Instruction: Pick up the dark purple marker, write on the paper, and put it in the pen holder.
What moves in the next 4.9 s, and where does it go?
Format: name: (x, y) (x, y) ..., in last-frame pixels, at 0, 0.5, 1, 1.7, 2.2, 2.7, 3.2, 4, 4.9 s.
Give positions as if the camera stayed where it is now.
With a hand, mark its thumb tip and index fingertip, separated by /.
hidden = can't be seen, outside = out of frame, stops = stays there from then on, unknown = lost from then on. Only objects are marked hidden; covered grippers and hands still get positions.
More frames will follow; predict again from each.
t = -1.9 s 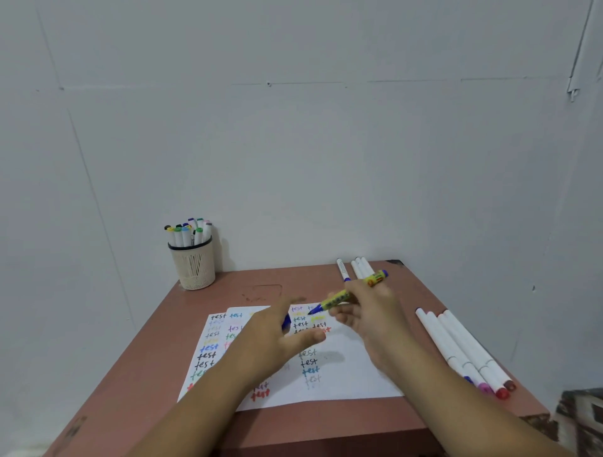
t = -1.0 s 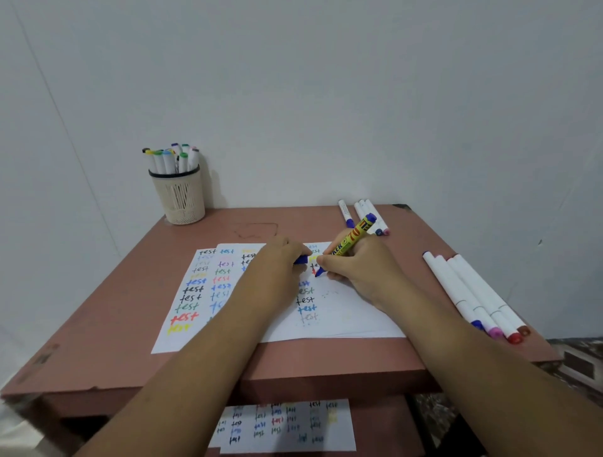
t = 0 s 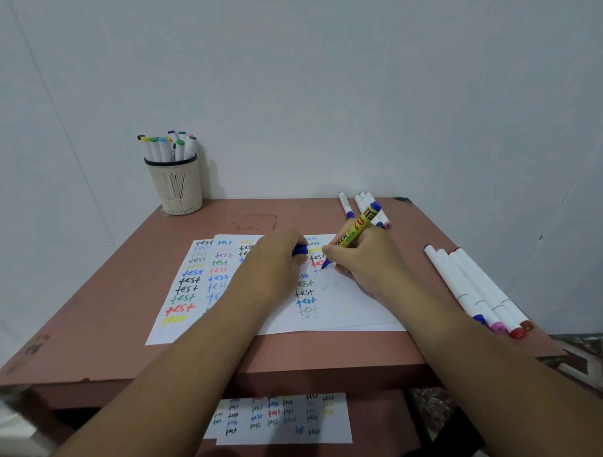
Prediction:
yellow-labelled marker: (354, 231) (356, 230) (359, 228) (366, 224) (353, 232) (347, 232) (342, 236) (296, 140) (184, 144)
left hand: (299, 250)/(301, 251) (299, 252)/(301, 250) (299, 253)/(306, 246) (307, 259)/(309, 250) (310, 255)/(313, 247) (307, 252)/(311, 247) (310, 255)/(289, 262) (228, 202)/(229, 202) (215, 208)/(213, 210)
right hand: (325, 248)/(336, 252) (330, 248)/(341, 250) (335, 249)/(345, 249) (330, 234)/(337, 232) (326, 234)/(326, 237) (340, 228)/(343, 231) (334, 233)/(340, 231) (308, 133)/(326, 120) (188, 125)/(188, 135)

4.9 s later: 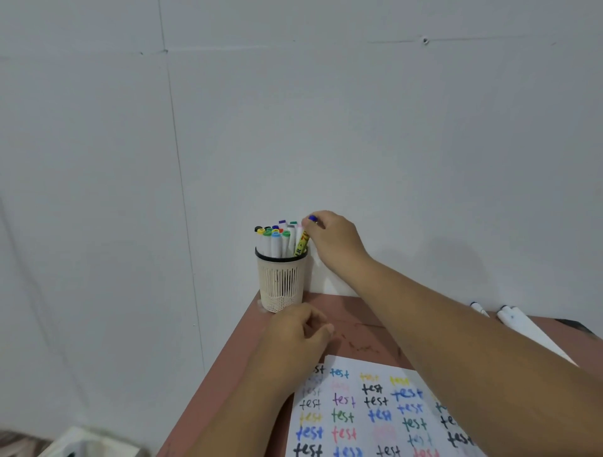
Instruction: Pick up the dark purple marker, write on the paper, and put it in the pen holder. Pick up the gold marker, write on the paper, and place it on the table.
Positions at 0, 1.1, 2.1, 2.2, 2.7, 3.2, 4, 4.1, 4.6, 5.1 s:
white marker with dark purple ends: (480, 309) (487, 332) (483, 323) (505, 338) (565, 387) (552, 397) (534, 400) (540, 397) (546, 400) (554, 401)
dark purple marker cap: hidden hidden hidden hidden hidden (473, 432) (470, 432) (472, 432) (474, 437) (479, 443)
left hand: (331, 323)/(328, 324) (438, 395)/(417, 328) (485, 365)/(487, 345) (517, 382)/(533, 361) outside (476, 436)/(473, 410) (469, 431)/(467, 411) (468, 430)/(466, 409) (469, 436)/(472, 426) (477, 445)/(479, 444)
right hand: (307, 219)/(303, 228) (497, 317)/(509, 327) (513, 326)/(502, 327) (539, 351)/(528, 349) outside (544, 441)/(560, 438) (519, 447)/(529, 443) (527, 444)/(537, 439) (532, 448)/(544, 445) (542, 449)/(553, 448)

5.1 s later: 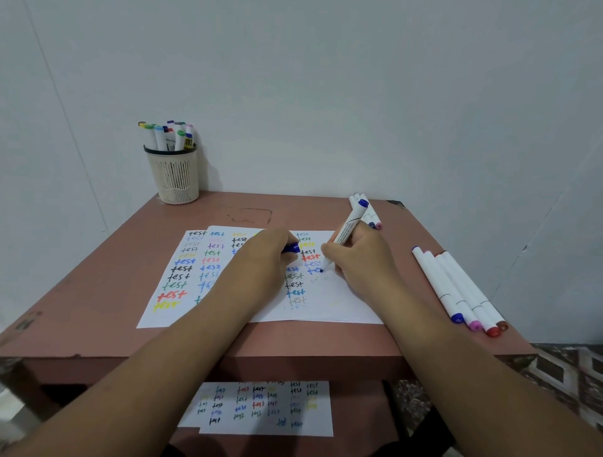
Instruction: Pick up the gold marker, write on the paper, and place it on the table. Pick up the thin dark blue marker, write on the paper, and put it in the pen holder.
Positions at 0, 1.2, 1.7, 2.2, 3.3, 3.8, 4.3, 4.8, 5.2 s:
white marker with dark purple ends: (347, 229) (360, 223) (343, 237) (364, 229) (184, 112) (180, 140) stops
left hand: (288, 248)/(292, 250) (298, 250)/(304, 248) (299, 252)/(303, 254) (299, 257)/(276, 268) (192, 192)/(190, 185) (198, 194)/(195, 186) (257, 198)/(248, 182) (342, 238)/(328, 218) (338, 242)/(322, 233)
right hand: (327, 248)/(334, 247) (329, 227)/(337, 226) (309, 253)/(316, 239) (336, 237)/(349, 219) (184, 105)/(187, 103) (184, 110)/(187, 124) (312, 192)/(309, 195) (381, 213)/(380, 225) (360, 204)/(360, 191)

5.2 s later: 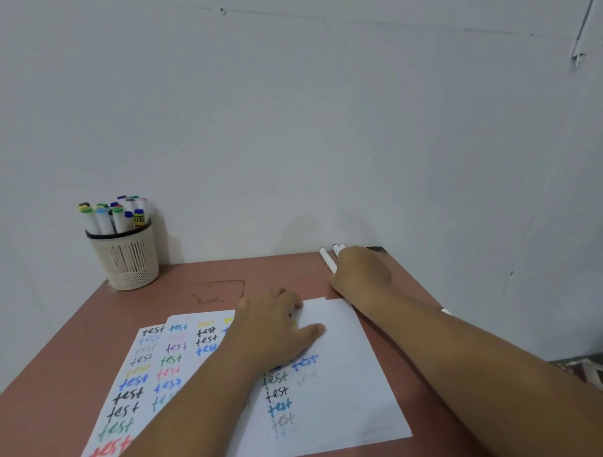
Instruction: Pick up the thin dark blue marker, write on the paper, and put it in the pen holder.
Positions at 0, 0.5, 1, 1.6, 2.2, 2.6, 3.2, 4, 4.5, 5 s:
white marker with gold ends: (330, 262) (332, 277) (370, 275) (364, 271) (374, 289) (353, 336) (348, 336) (360, 329) (364, 327) (359, 323)
left hand: (323, 318)/(304, 305) (323, 324)/(297, 325) (328, 279)/(312, 234) (321, 302)/(313, 333) (308, 339)/(288, 295) (266, 338)/(273, 314) (269, 339)/(267, 333) (272, 341)/(274, 340) (271, 343)/(273, 340) (274, 346)/(276, 343)
right hand: (340, 263)/(338, 246) (352, 279)/(350, 268) (397, 270)/(393, 281) (343, 264)/(342, 267) (328, 312)/(352, 281) (306, 355)/(329, 356) (306, 360)/(328, 360) (319, 350)/(335, 351) (324, 350)/(339, 349) (325, 352)/(340, 349)

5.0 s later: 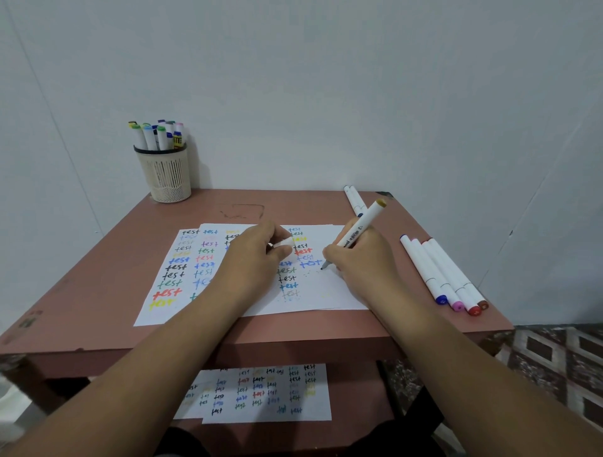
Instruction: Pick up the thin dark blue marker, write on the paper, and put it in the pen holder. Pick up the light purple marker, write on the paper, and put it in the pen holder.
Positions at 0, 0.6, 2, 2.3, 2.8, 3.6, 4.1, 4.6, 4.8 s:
white marker with gold ends: (356, 231) (361, 229) (388, 217) (418, 227) (403, 247) (410, 267) stops
thin white marker with dark blue ends: (352, 201) (352, 201) (352, 201) (352, 201) (352, 201) (352, 201) (353, 202) (341, 170) (340, 170)
left hand: (287, 242)/(289, 240) (296, 250)/(296, 245) (334, 246)/(324, 235) (387, 245)/(382, 230) (393, 257)/(388, 248) (331, 237)/(330, 219) (314, 217)/(308, 193) (321, 197)/(308, 179) (318, 181)/(311, 165)
right hand: (327, 252)/(339, 250) (322, 236)/(336, 231) (377, 226)/(374, 234) (414, 239)/(424, 245) (409, 259)/(406, 221) (388, 205)/(389, 213) (361, 196)/(358, 196) (342, 169)/(341, 176) (334, 169)/(335, 171)

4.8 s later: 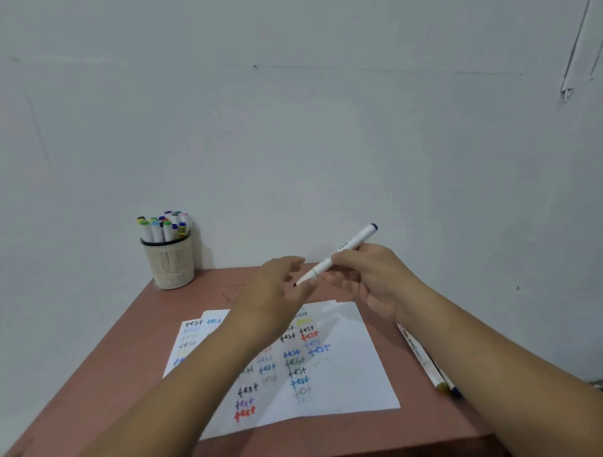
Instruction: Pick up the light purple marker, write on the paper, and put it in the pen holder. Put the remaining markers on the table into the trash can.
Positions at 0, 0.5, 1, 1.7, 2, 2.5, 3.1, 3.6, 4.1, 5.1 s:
thin white marker with dark blue ends: (336, 255) (330, 309) (294, 291) (316, 317) (351, 303) (356, 318) (355, 328) (356, 329) (359, 327) (362, 323)
white cap of dark blue marker: hidden hidden hidden hidden (271, 325) (285, 340) (284, 344) stops
left hand: (316, 274)/(308, 255) (309, 343)/(303, 359) (278, 291)/(278, 255) (296, 334)/(303, 330) (287, 316)/(293, 311) (289, 342)/(292, 334) stops
right hand: (331, 258)/(332, 259) (314, 314)/(312, 317) (298, 310)/(297, 294) (319, 298)/(315, 311) (336, 296)/(338, 301) (322, 335)/(335, 330) (321, 348)/(328, 343) (324, 354)/(329, 349) (326, 347)/(331, 344) (331, 337)/(343, 330)

